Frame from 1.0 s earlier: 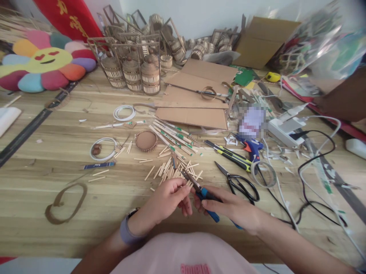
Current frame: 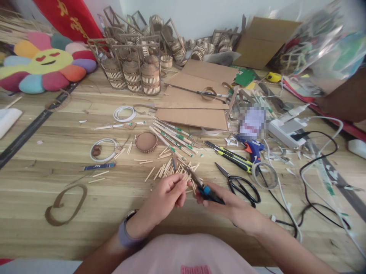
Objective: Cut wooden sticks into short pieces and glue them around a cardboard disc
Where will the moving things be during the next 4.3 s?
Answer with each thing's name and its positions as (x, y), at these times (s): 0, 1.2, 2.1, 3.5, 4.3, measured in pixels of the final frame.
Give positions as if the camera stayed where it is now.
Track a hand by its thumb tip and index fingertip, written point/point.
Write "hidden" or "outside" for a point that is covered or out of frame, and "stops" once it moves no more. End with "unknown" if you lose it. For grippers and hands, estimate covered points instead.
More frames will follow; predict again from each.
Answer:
blue-handled pliers: (205, 190) (208, 175) (203, 174) (198, 170) (191, 175)
left hand: (189, 178)/(188, 190) (185, 179)/(183, 192) (183, 180)/(183, 190) (154, 155)/(159, 159) (154, 155)/(154, 153)
right hand: (201, 201)/(198, 198) (198, 178)/(199, 179) (194, 178)/(195, 172) (190, 178)/(194, 177) (184, 184)/(186, 179)

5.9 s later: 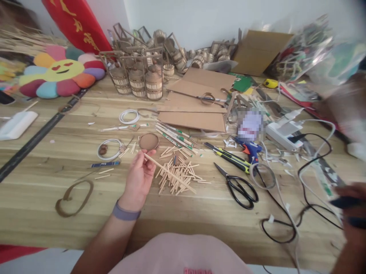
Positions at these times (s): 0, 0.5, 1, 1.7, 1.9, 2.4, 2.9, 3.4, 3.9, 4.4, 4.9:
blue-handled pliers: hidden (251, 182) (220, 176) (223, 172) (231, 169) (208, 165) (194, 175) (194, 180) (209, 173) (210, 196) (203, 193)
wooden chopstick: (170, 173) (194, 194) (205, 164) (211, 161) (214, 154) (202, 152) (173, 150) (180, 147) (185, 147) (197, 160) (201, 167)
wooden chopstick: (170, 174) (191, 198) (204, 166) (209, 163) stops
left hand: (145, 148)/(146, 152) (171, 156)/(174, 164) (184, 169)/(188, 171) (182, 183)/(186, 178) (192, 185)/(196, 183) (202, 181)/(202, 194) (185, 165)/(185, 173) (189, 173)/(189, 179) (188, 169)/(188, 178) (196, 183)/(196, 194) (200, 188)/(197, 202)

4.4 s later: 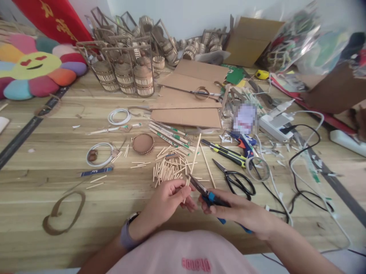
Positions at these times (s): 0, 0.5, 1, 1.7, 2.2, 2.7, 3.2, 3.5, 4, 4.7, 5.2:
blue-handled pliers: (210, 198) (203, 195) (203, 197) (205, 200) (213, 193) (221, 190) (224, 190) (215, 191) (212, 193) (211, 193) (210, 195)
wooden chopstick: (194, 161) (199, 169) (201, 170) (203, 171) (212, 174) (223, 169) (228, 169) (217, 168) (210, 171) (211, 170) (211, 166)
left hand: (195, 186)/(195, 196) (200, 191)/(197, 204) (200, 194)/(198, 207) (200, 196)/(198, 210) (176, 174)/(177, 183) (189, 180)/(190, 185) (194, 179)/(195, 182) (199, 190)/(199, 191) (202, 191)/(204, 198) (205, 197)/(200, 199) (198, 195)/(199, 202)
right hand: (206, 207)/(205, 210) (202, 209)/(195, 207) (202, 215)/(193, 209) (200, 213)/(199, 213) (208, 204)/(207, 203) (216, 200)/(213, 197) (218, 199)/(216, 198) (212, 200)/(210, 199) (213, 201)/(208, 203) (212, 202)/(208, 202) (211, 205)/(206, 206)

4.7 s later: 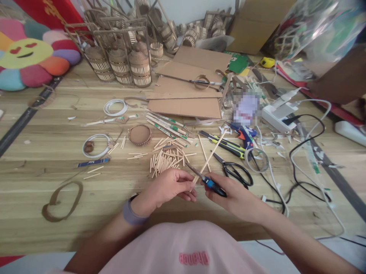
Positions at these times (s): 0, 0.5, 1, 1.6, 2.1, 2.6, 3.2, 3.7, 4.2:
blue-handled pliers: (208, 183) (206, 185) (205, 186) (204, 187) (203, 186) (211, 167) (193, 162) (199, 167) (191, 177)
wooden chopstick: (208, 161) (209, 157) (203, 160) (206, 160) (206, 159) (199, 149) (208, 155) (206, 156) (200, 157)
left hand: (201, 187)/(197, 189) (195, 185)/(195, 191) (198, 181)/(195, 192) (196, 184)/(193, 196) (192, 184)/(189, 196) (182, 168)/(181, 178) (178, 170)/(178, 176) (178, 164)/(180, 167) (182, 176)/(187, 182)
right hand: (208, 191)/(204, 192) (208, 194)/(202, 195) (206, 200)/(199, 197) (203, 198)/(200, 199) (201, 195)/(194, 194) (203, 168)/(202, 164) (189, 163)/(191, 163) (194, 170)/(190, 166) (193, 180)/(182, 170)

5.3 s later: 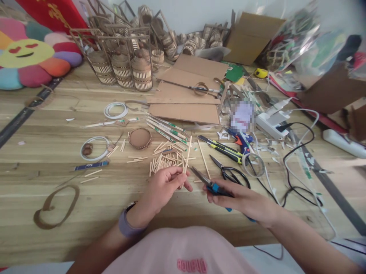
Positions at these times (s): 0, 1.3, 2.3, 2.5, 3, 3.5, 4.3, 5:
blue-handled pliers: (213, 188) (203, 188) (202, 188) (201, 188) (213, 174) (196, 168) (200, 173) (196, 173)
wooden chopstick: (188, 158) (199, 169) (199, 169) (198, 169) (186, 151) (196, 165) (188, 177) (183, 173)
left hand: (188, 174)/(190, 177) (193, 186)/(196, 196) (191, 183)/(189, 199) (190, 183)/(188, 199) (180, 165)/(182, 175) (180, 175)/(180, 180) (187, 168)/(185, 180) (189, 169)/(186, 180)
right hand: (209, 197)/(208, 198) (204, 198)/(200, 197) (204, 202)/(198, 198) (202, 200)/(199, 198) (205, 179)/(205, 179) (191, 169)/(189, 164) (194, 176)/(192, 173) (185, 180)/(185, 159)

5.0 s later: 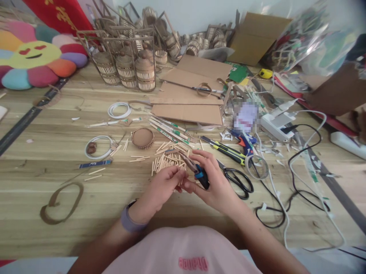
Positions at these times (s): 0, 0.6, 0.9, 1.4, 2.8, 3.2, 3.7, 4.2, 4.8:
blue-handled pliers: (198, 174) (213, 176) (217, 192) (205, 187) (202, 187) (203, 188) (212, 179) (201, 175) (208, 168)
wooden chopstick: (185, 174) (187, 164) (190, 165) (196, 175) (195, 174) (195, 176) (191, 161) (188, 174) hidden
left hand: (191, 170)/(188, 180) (190, 170)/(188, 181) (190, 173)/(190, 183) (200, 181)/(196, 193) (196, 178)/(193, 191) (195, 180)/(193, 193) (185, 168)/(185, 181) (184, 178)/(186, 180) (183, 169)/(183, 181)
right hand: (187, 180)/(187, 159) (201, 183)/(201, 175) (212, 200)/(210, 199) (201, 199)/(196, 195) (202, 202)/(198, 196) (201, 202)/(198, 198) (204, 184)/(203, 183) (197, 175)/(194, 173) (198, 170)/(199, 173)

